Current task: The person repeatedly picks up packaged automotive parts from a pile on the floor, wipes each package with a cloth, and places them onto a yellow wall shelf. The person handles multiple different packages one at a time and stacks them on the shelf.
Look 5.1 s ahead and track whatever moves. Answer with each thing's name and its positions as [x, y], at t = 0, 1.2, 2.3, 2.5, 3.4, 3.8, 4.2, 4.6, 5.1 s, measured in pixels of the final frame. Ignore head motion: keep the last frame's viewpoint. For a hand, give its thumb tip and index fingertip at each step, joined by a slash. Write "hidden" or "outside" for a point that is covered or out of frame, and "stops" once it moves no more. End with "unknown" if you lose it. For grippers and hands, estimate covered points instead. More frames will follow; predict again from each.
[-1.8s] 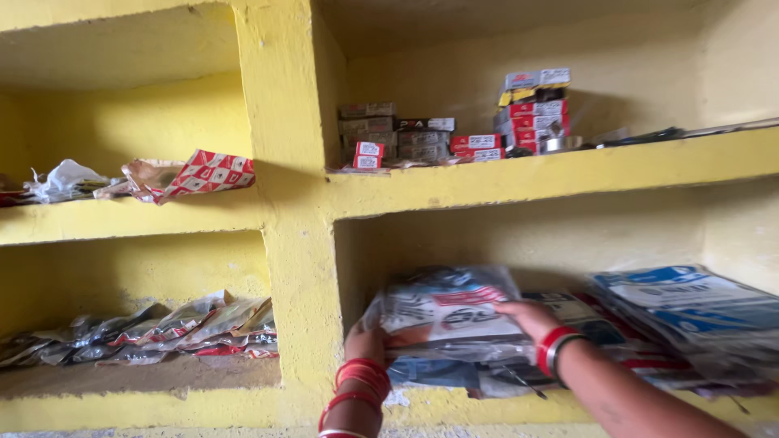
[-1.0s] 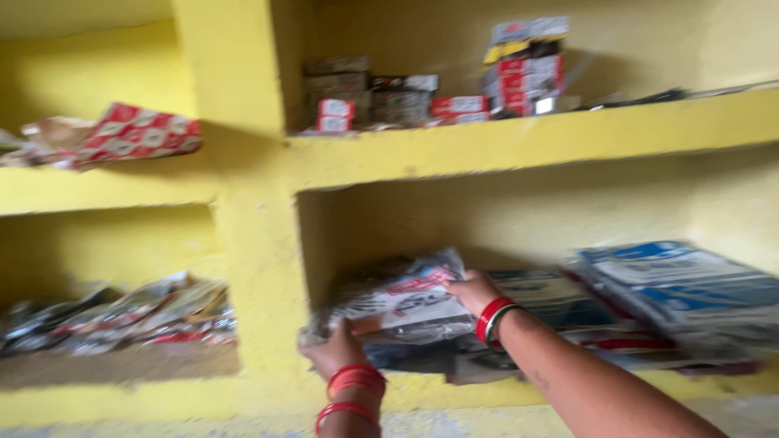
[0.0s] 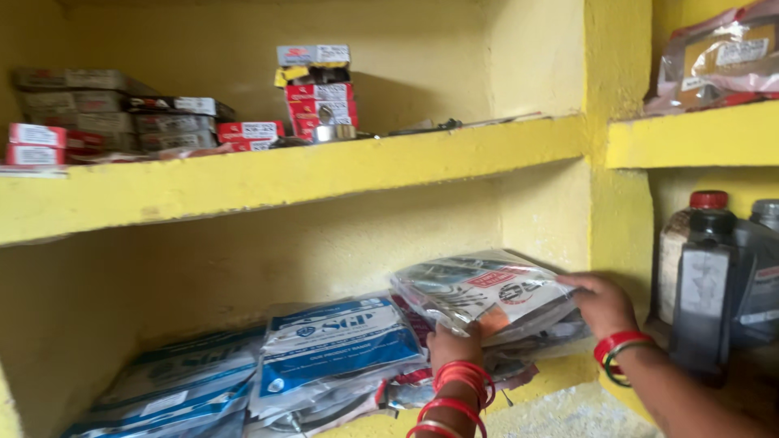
white and orange parts packets in clear plastic: [484, 292] [501, 288] stops
left hand: [478, 324]/[449, 323] outside outside outside outside outside outside outside outside
right hand: [576, 300]/[560, 281] outside outside outside outside outside outside outside outside

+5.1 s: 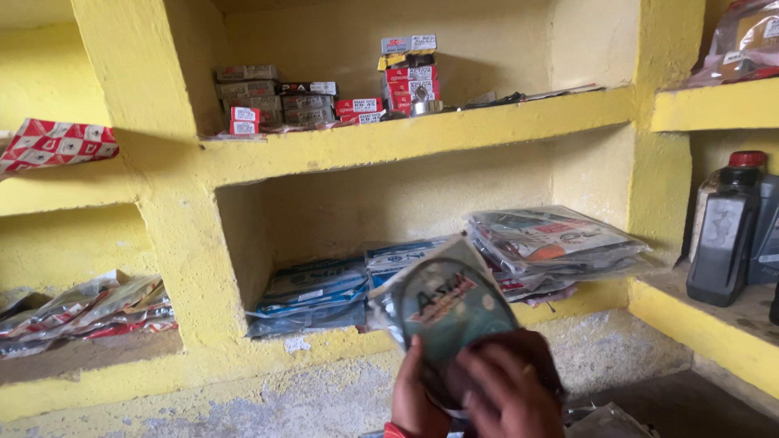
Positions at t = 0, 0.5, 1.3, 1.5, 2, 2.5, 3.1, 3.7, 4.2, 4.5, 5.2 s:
blue A-star cable packet: [444, 310] [478, 352] [392, 241] [423, 215] [339, 251] [309, 282] stops
maroon cloth: [517, 365] [542, 369] hidden hidden hidden hidden hidden hidden outside outside outside
left hand: [415, 339]/[441, 321] [461, 353]/[486, 360] [421, 242]/[403, 239] [435, 241]/[398, 211] [303, 294]/[279, 278] [282, 305]/[281, 289] [281, 310]/[285, 295] [374, 317]/[372, 292] [436, 418]/[433, 375] outside/[436, 437] outside
right hand: [471, 393]/[469, 352] [503, 302]/[507, 281] [442, 328]/[444, 296] [454, 251]/[456, 244] [368, 249]/[365, 249] [326, 277]/[342, 258] [322, 293]/[321, 288] [380, 295]/[374, 281] [441, 384]/[441, 375] outside/[469, 433] [467, 420]/[457, 402]

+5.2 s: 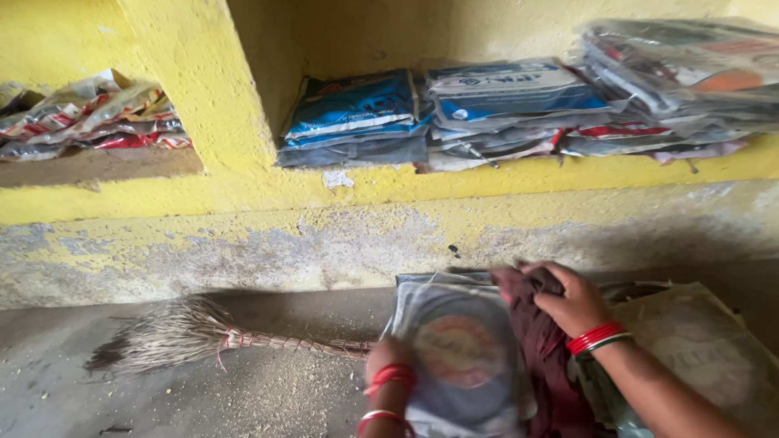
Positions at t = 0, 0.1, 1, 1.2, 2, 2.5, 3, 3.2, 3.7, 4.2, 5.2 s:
maroon cloth: [542, 341] [508, 313] [507, 323] [442, 328] [638, 435] [546, 425] [502, 334] [424, 331] [513, 330] [575, 375] [575, 375]
purple Rahul Genuine cable packet: [463, 353] [473, 352] [462, 358] [484, 355] [553, 338] [498, 302] [465, 351] [494, 354] [476, 356] [517, 267] [471, 106]
left hand: [399, 340]/[399, 347] [428, 341]/[424, 343] [431, 362]/[424, 358] [427, 353]/[425, 355] [494, 323]/[479, 318] [496, 309]/[500, 291] [450, 349]/[449, 338] [451, 364]/[451, 349] [446, 350]/[445, 338] [473, 234]/[479, 222] [438, 120]/[437, 114]
right hand: [541, 300]/[529, 278] [513, 306]/[497, 285] [510, 330]/[509, 307] [445, 370]/[431, 341] [600, 329]/[599, 315] [499, 375]/[493, 334] [489, 339]/[491, 317] [436, 367]/[430, 342] [518, 349]/[527, 326] [581, 307]/[571, 294] [552, 114]/[553, 88]

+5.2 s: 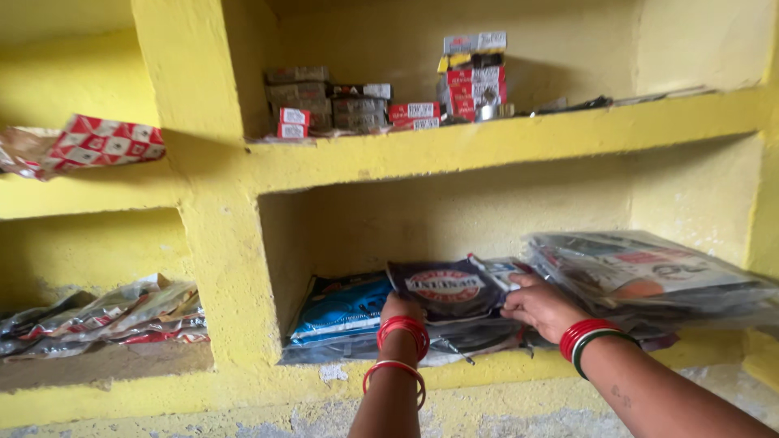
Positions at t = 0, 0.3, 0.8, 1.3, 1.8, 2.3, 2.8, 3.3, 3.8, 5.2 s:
left hand: [420, 302]/[420, 297] [410, 296]/[413, 291] [470, 327]/[459, 305] outside outside outside outside outside outside outside
right hand: [507, 300]/[506, 278] [500, 312]/[495, 298] [523, 327]/[522, 300] outside outside outside outside outside outside outside

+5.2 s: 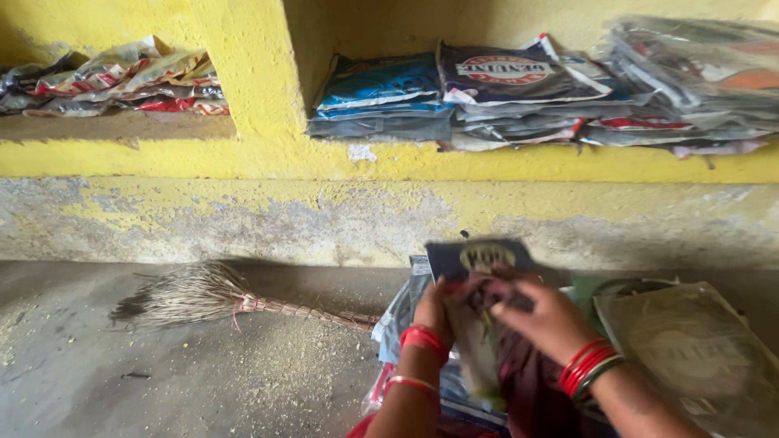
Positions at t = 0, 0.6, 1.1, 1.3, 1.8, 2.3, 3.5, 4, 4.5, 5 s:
maroon cloth: [517, 347] [443, 298] [478, 282] [432, 295] [558, 332] hidden hidden [596, 285] [555, 340] [503, 290]
KRB Xtra Power packet: [481, 316] [494, 328] [461, 349] [494, 331] [486, 294] [564, 173] [537, 72] [578, 46] stops
purple Rahul Genuine cable packet: hidden [494, 260] [494, 260] [494, 260] hidden hidden hidden hidden [508, 306] [510, 304]
left hand: [443, 278]/[458, 282] [430, 326]/[435, 320] [422, 324]/[430, 324] [420, 324]/[429, 322] [436, 265]/[449, 262] [446, 115]/[456, 125] [452, 97]/[443, 100] [476, 101]/[458, 95] [478, 316]/[464, 311] [468, 331]/[463, 322]
right hand: [495, 310]/[501, 291] [429, 335]/[426, 310] [456, 304]/[453, 297] [426, 335]/[424, 309] [563, 310]/[573, 299] [641, 197]/[626, 181] [611, 103]/[605, 89] [647, 116]/[642, 101] [542, 329]/[556, 312] [477, 333]/[473, 310]

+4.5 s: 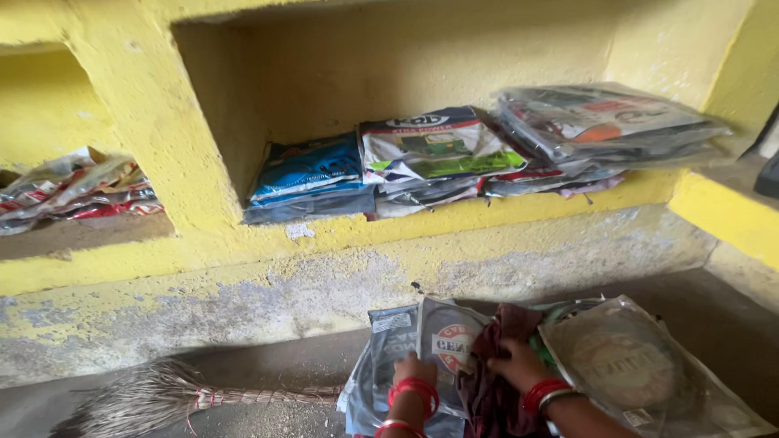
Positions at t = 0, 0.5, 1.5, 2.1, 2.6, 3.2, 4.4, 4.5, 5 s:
maroon cloth: [499, 371] [441, 335] [448, 343] [573, 363] [611, 337] [484, 244] hidden hidden hidden
purple Rahul Genuine cable packet: [453, 347] [460, 341] [432, 337] [510, 300] [443, 276] [514, 267] [341, 139] [326, 143] [296, 159]
left hand: [428, 362]/[416, 359] [426, 377]/[421, 368] [431, 341]/[438, 336] [441, 310]/[467, 303] [386, 278]/[407, 277] [457, 294]/[456, 289] [295, 185]/[288, 173] [282, 189]/[260, 175] [269, 186]/[248, 187]
right hand: [488, 362]/[499, 342] [427, 381]/[420, 358] [458, 394]/[448, 363] [606, 323]/[585, 310] [658, 301]/[635, 292] [462, 313]/[452, 281] [387, 143]/[388, 144] [369, 146]/[370, 150] [341, 154]/[344, 151]

